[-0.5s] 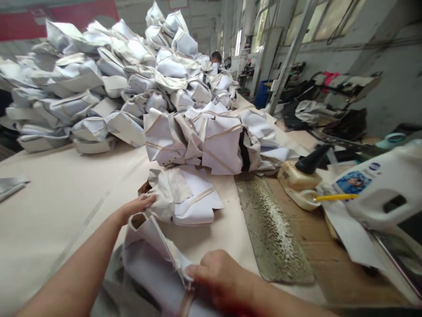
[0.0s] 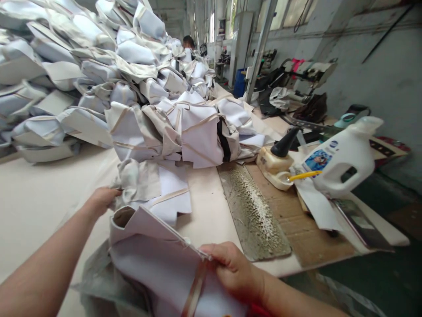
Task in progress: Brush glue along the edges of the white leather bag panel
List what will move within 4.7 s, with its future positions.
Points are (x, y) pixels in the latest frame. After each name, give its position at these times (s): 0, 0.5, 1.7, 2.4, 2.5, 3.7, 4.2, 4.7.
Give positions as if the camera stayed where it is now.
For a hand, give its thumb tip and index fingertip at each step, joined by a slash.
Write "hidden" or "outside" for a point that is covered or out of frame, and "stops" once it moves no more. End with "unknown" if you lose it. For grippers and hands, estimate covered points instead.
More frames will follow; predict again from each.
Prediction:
white leather bag panel with black strap: (165, 269) (213, 226) (226, 205) stops
white leather bag panel with grey lining: (152, 189) (142, 196) (162, 183) stops
yellow-handled glue brush: (301, 177) (301, 177) (301, 177) (309, 176) (310, 175) (321, 193) (323, 191) (325, 194)
left hand: (114, 192)/(113, 193) (128, 197)/(109, 189) (253, 187)/(247, 178) (249, 186)/(247, 178) stops
right hand: (211, 268)/(194, 272) (252, 212)/(248, 211) (303, 177)/(305, 177) unknown

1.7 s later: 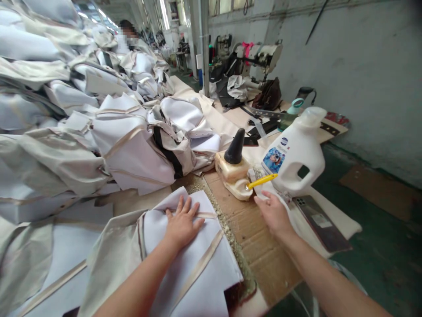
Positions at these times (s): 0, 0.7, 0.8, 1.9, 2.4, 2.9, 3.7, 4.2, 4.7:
yellow-handled glue brush: (260, 182) (267, 182) (269, 181) (280, 205) (281, 202) (283, 207) (278, 201) (244, 190) (219, 182)
left hand: (203, 220)/(199, 205) (200, 217)/(199, 204) (200, 218)/(199, 204) (199, 218)/(198, 205) (199, 218)/(198, 205) (199, 218)/(198, 205) (192, 208)/(189, 195) (192, 210)/(188, 197) (190, 209)/(193, 201)

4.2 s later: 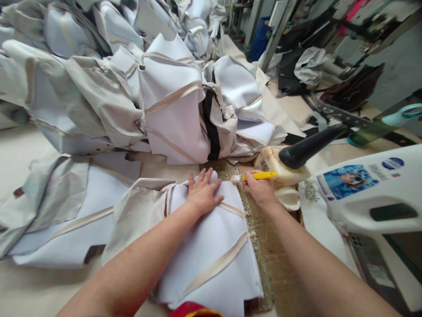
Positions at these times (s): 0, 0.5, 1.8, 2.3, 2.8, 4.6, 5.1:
white leather bag panel with black strap: (188, 245) (188, 245) (188, 245) (188, 245) (188, 245) (162, 280) (179, 264)
yellow-handled glue brush: (291, 199) (254, 177) (277, 239) (287, 288) outside outside (280, 226)
left hand: (222, 198)/(221, 182) (222, 197)/(226, 189) (232, 239)/(234, 228) (238, 270)/(238, 252) (240, 272)/(238, 255) (190, 195)/(192, 185) (229, 236)/(227, 212)

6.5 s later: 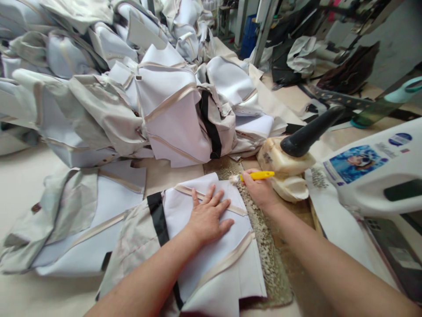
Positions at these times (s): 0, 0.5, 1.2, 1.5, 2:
yellow-handled glue brush: (254, 176) (254, 177) (277, 229) (280, 221) (296, 261)
right hand: (245, 174)/(244, 181) (244, 176)/(244, 182) (261, 221)/(264, 234) (266, 217)/(265, 228) (275, 248)/(273, 256)

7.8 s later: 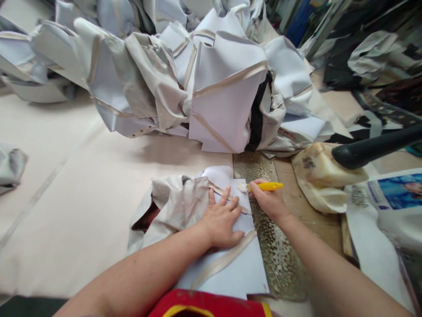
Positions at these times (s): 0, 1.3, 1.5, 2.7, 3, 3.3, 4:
white leather bag panel with grey lining: (201, 231) (201, 231) (201, 231) (201, 231) (207, 238) (205, 216) (205, 231)
yellow-handled glue brush: (262, 187) (276, 215) (281, 254) outside outside outside (412, 249)
left hand: (245, 236)/(243, 209) (243, 234)/(241, 207) (243, 235)/(240, 208) (248, 235)/(245, 211) (225, 195)/(222, 173) (213, 185)/(205, 172) (218, 182)/(214, 174)
right hand: (252, 183)/(250, 189) (262, 212)/(261, 217) (264, 244)/(267, 257) (286, 306)/(284, 316) (306, 299)/(303, 313) (403, 231)/(390, 224) (402, 236)/(384, 227)

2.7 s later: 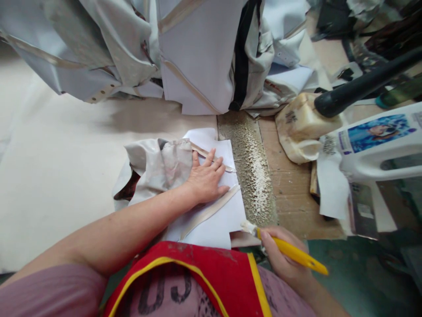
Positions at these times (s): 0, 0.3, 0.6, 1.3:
white leather bag panel with grey lining: (185, 187) (190, 196) (189, 178) (186, 188)
yellow-handled glue brush: (285, 247) (300, 239) (376, 170) (364, 172)
left hand: (230, 187)/(227, 168) (205, 154)/(202, 132) (193, 146)/(185, 136) (193, 134)/(191, 130)
right hand: (259, 233)/(257, 240) (275, 225)/(272, 236) (359, 161)/(349, 158) (359, 162)/(345, 160)

